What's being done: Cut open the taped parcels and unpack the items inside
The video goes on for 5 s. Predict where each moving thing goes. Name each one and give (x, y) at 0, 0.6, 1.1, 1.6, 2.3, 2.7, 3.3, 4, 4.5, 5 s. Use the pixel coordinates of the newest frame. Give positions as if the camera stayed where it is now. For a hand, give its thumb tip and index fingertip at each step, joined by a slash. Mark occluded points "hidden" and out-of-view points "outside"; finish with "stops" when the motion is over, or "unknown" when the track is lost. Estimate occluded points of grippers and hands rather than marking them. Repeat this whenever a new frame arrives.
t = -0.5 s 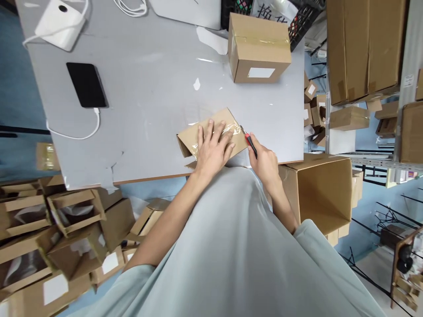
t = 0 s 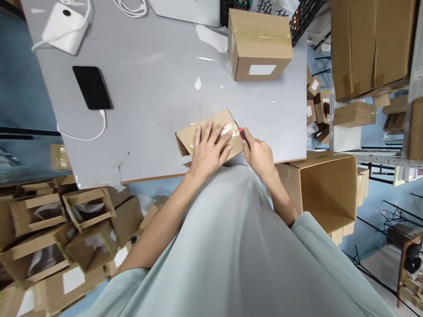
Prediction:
small cardboard parcel with paper filler: (209, 139) (209, 143) (209, 143) (212, 147) (215, 148) (213, 147) (211, 146) (215, 149) (218, 148) (218, 148)
red and black utility knife: (244, 137) (241, 144) (241, 140) (244, 143) (247, 151) (245, 147) (241, 143) (243, 155) (244, 161) (244, 163)
left hand: (230, 148)/(233, 133) (229, 153)/(233, 140) (230, 153)/(232, 142) (231, 155)/(236, 144) (229, 155)/(235, 146) (229, 156)/(233, 146) (226, 158)/(231, 148) (225, 160)/(230, 155) (225, 156)/(228, 152) (225, 155)/(228, 150)
right hand: (245, 143)/(245, 127) (244, 152)/(243, 137) (244, 149)/(241, 131) (249, 155)/(246, 139) (252, 163)/(249, 146) (249, 155)/(247, 142) (247, 158)/(243, 138) (249, 171)/(245, 154) (248, 177)/(246, 158) (247, 178)/(246, 159)

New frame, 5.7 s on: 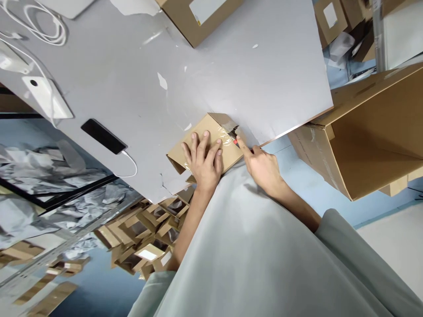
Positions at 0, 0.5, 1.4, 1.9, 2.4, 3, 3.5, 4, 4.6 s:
small cardboard parcel with paper filler: (206, 147) (205, 146) (204, 146) (205, 148) (204, 149) (208, 153) (212, 150) (187, 155) (190, 145)
red and black utility knife: (237, 144) (241, 145) (240, 140) (239, 138) (253, 120) (268, 102) (256, 113) (260, 120) (260, 120)
left hand: (220, 152)/(220, 141) (220, 150)/(221, 140) (222, 148)/(222, 138) (225, 149)/(223, 139) (226, 150)/(225, 140) (209, 153)/(213, 145) (184, 174)/(176, 166) (151, 180)/(156, 170) (207, 139)/(197, 130)
right hand: (250, 160)/(238, 137) (245, 156)/(240, 135) (247, 155)/(240, 130) (242, 151)/(235, 125) unknown

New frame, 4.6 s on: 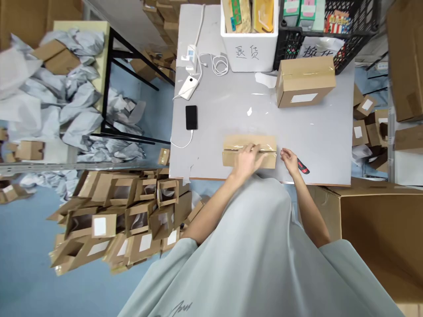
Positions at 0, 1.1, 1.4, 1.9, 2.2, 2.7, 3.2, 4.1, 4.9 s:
small cardboard parcel with paper filler: (250, 151) (248, 147) (249, 146) (249, 149) (248, 148) (246, 155) (241, 154) stops
green and pink product box: hidden (250, 155) (250, 155) (250, 153) (253, 154) (245, 155) (240, 151) (223, 147) (255, 147)
left hand: (263, 154)/(259, 146) (233, 173)/(240, 173) (235, 175)/(241, 174) (245, 154)/(250, 152) (239, 160)/(241, 153) (263, 160)/(269, 153) (257, 158)/(264, 148) (200, 148)/(199, 149) (245, 173)/(234, 156)
right hand: (280, 150)/(280, 149) (264, 122)/(262, 125) (263, 114)/(260, 117) (256, 157)/(255, 153) (266, 160)/(265, 151) (268, 163)/(266, 149) (265, 162)/(261, 149) (252, 159)/(254, 136) (279, 132)/(279, 124)

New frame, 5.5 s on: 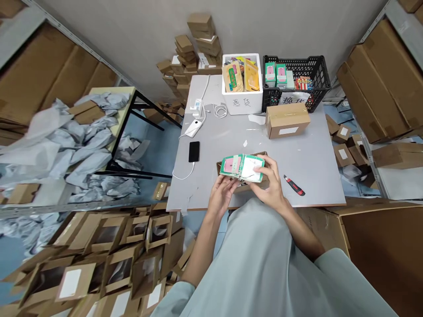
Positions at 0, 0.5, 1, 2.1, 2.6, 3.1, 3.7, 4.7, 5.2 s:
green and pink product box: (243, 167) (242, 165) (250, 163) (252, 155) (252, 161) (254, 157) (244, 157) (248, 159) (249, 167)
left hand: (230, 180)/(227, 174) (218, 168)/(216, 158) (254, 175)/(245, 158) (252, 182)/(244, 168) (249, 187)/(243, 172) (254, 184)/(240, 170) (249, 179)/(239, 168) (252, 183)/(239, 170) (250, 187)/(246, 175)
right hand: (248, 181)/(253, 170) (257, 180)/(269, 177) (265, 171)/(254, 174) (252, 180)/(261, 159) (253, 181)/(261, 156) unknown

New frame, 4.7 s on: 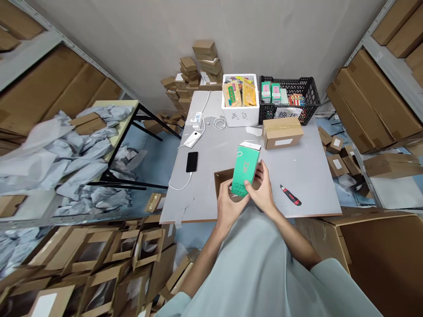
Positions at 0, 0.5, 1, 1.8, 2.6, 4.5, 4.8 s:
green and pink product box: (245, 169) (245, 176) (249, 176) (249, 172) (250, 173) (279, 171) (278, 169)
left hand: (249, 192)/(236, 179) (247, 197)/(244, 185) (248, 197)/(241, 182) (251, 194)/(239, 182) (246, 192)/(238, 181) (287, 176)/(288, 160) (278, 166)/(269, 168)

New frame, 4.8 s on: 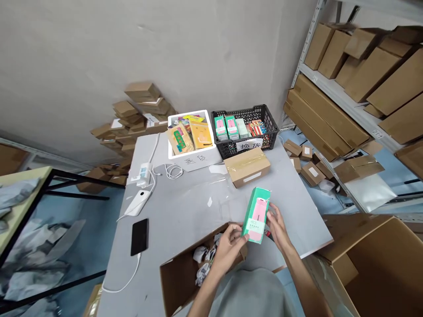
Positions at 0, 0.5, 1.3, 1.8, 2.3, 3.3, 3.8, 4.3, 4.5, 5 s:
small cardboard parcel with paper filler: (200, 269) (200, 269) (200, 269) (207, 263) outside outside outside hidden hidden hidden
green and pink product box: (256, 215) (256, 170) (260, 128) stops
left hand: (249, 233)/(240, 234) (251, 186)/(245, 183) (158, 299)/(165, 298) outside/(179, 302) outside outside outside (191, 275)/(195, 260) (223, 231)/(222, 223) (238, 182)/(229, 176)
right hand: (265, 214)/(266, 205) (257, 183)/(259, 174) (257, 241)/(257, 237) (236, 254)/(232, 248) outside outside outside (255, 243)/(254, 237) (269, 208)/(269, 206) (264, 163)/(266, 161)

